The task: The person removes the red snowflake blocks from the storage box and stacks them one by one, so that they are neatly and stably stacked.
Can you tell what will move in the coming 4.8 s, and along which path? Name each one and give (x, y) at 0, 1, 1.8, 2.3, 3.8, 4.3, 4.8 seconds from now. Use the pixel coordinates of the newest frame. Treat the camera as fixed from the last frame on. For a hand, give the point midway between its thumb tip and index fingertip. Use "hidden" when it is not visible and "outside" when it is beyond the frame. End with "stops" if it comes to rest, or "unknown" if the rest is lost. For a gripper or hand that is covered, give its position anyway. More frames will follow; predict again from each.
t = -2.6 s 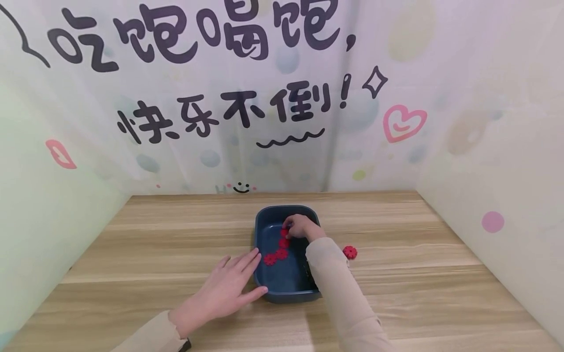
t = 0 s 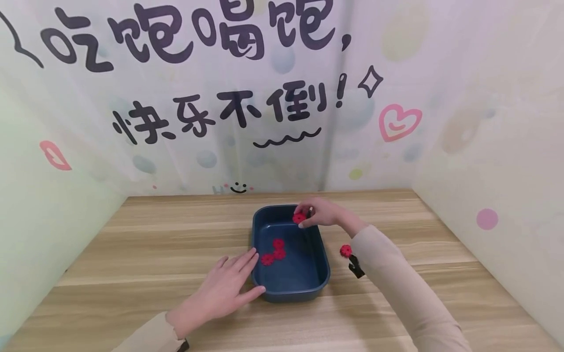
red snowflake block: (299, 218) (337, 227) (349, 247) stops
right hand: (296, 220) (335, 229) (347, 248) (346, 250) (346, 248) (335, 216) (295, 216)

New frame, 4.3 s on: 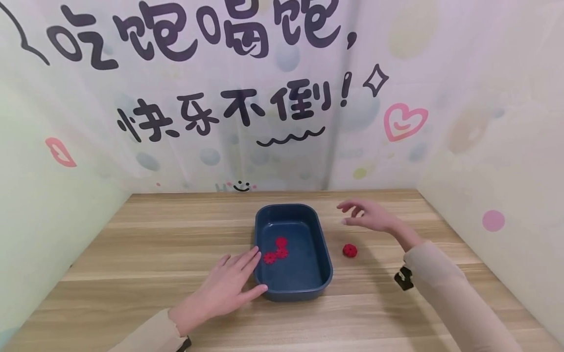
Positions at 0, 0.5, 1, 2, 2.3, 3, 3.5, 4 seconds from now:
right hand: (338, 216) (298, 216) (274, 221) (281, 239) stops

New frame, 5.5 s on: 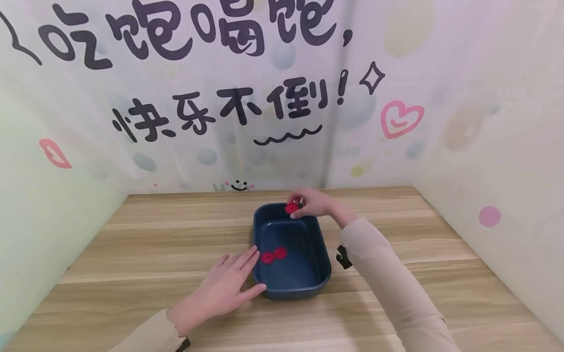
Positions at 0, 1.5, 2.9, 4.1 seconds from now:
red snowflake block: (292, 208) (346, 233) (348, 245) (348, 248)
right hand: (289, 211) (344, 235) (346, 248) (338, 234)

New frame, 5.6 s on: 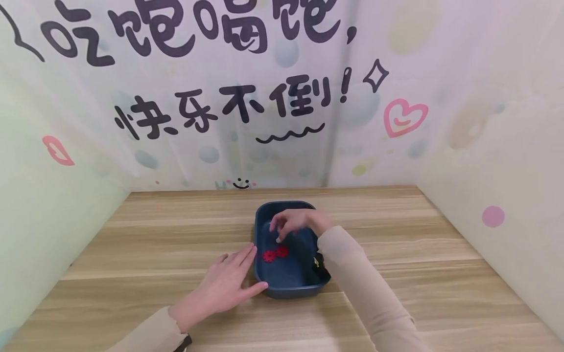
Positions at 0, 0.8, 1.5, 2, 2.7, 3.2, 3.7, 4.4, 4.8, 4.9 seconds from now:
red snowflake block: (269, 256) (269, 256) (267, 255) (268, 253) (268, 253) (269, 240) (280, 234) (307, 228) (328, 229) (331, 230)
right hand: (273, 236) (269, 252) (267, 254) (267, 254) (267, 253) (267, 241) (279, 234) (305, 230) (327, 229) (331, 230)

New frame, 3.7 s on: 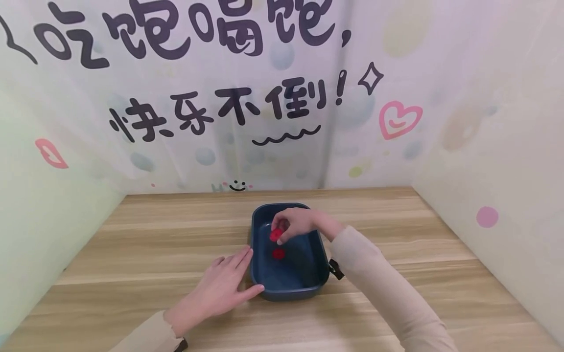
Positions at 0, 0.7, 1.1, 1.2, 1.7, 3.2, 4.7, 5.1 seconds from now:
red snowflake block: (276, 236) (303, 230) (324, 230) (327, 231) (344, 239) (347, 245) stops
right hand: (275, 236) (301, 232) (323, 231) (327, 231) (342, 240) (345, 247) (346, 244) (341, 219)

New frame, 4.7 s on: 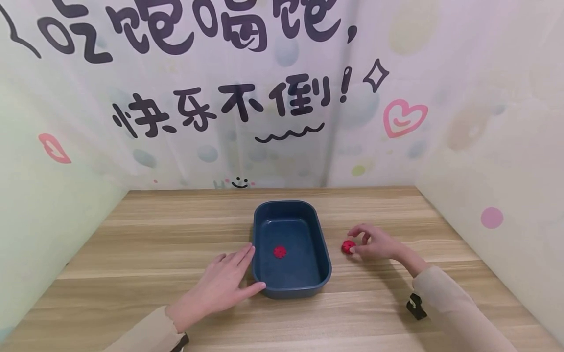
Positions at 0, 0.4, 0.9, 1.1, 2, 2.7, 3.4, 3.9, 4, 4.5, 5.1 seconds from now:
right hand: (349, 243) (344, 218) (303, 208) (287, 212) (277, 238) (279, 249) (276, 250) stops

